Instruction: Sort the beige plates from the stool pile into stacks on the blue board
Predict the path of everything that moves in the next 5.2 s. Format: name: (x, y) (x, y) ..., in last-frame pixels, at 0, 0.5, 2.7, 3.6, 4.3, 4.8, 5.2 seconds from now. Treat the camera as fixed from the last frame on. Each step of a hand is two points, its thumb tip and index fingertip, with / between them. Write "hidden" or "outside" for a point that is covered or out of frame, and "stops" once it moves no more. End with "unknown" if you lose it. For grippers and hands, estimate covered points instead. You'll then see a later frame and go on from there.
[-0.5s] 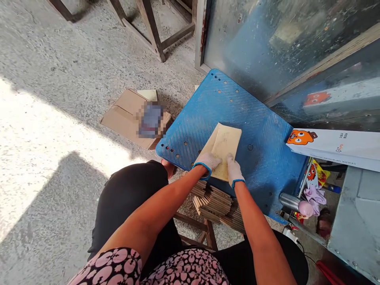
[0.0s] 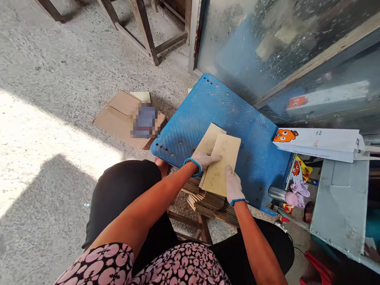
stack of beige plates: (221, 164) (220, 202) (192, 187) hidden hidden hidden hidden
stack of beige plates: (208, 141) (208, 141) (208, 141) (208, 141) (211, 146) stops
right hand: (227, 166)/(223, 169) (224, 208)/(220, 205) (175, 205)/(181, 199) unknown

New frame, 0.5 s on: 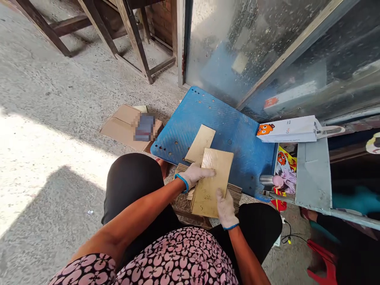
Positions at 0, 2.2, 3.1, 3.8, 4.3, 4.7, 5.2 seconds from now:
stack of beige plates: (213, 182) (189, 178) hidden hidden hidden hidden hidden
stack of beige plates: (200, 144) (200, 144) (200, 144) (203, 143) (204, 144) (205, 143) (214, 148)
left hand: (217, 175)/(215, 170) (185, 175)/(188, 165) (195, 164)/(193, 157) (190, 158)/(189, 156) (195, 154)/(191, 158) (201, 150)/(196, 155) (212, 157)/(209, 159)
right hand: (217, 189)/(215, 190) (175, 198)/(180, 193) unknown

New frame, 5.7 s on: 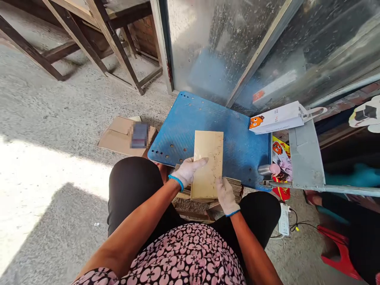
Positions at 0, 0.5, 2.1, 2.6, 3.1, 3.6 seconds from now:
stack of beige plates: (208, 164) (225, 188) (179, 176) (180, 177) (182, 177) (184, 178)
left hand: (209, 161)/(208, 161) (224, 198)/(221, 192) (185, 157)/(185, 149) (186, 161)/(187, 153) unknown
right hand: (217, 179)/(215, 183) (237, 180)/(238, 158) unknown

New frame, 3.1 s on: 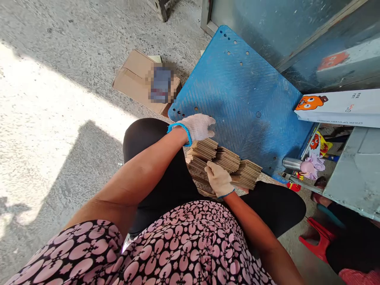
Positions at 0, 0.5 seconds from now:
right hand: (206, 169)/(206, 167) (231, 175)/(232, 172)

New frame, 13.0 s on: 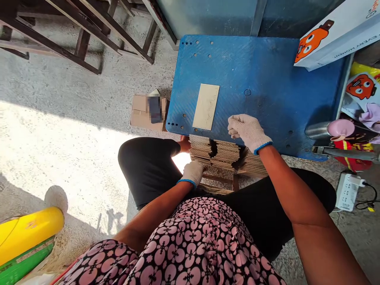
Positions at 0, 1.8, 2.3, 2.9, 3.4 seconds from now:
single beige plate: hidden hidden (200, 157) (218, 121) (219, 116)
right hand: (225, 118)/(228, 123) (224, 137)/(225, 139) (209, 162)/(206, 156) (222, 124)/(221, 124) (223, 114)/(226, 115)

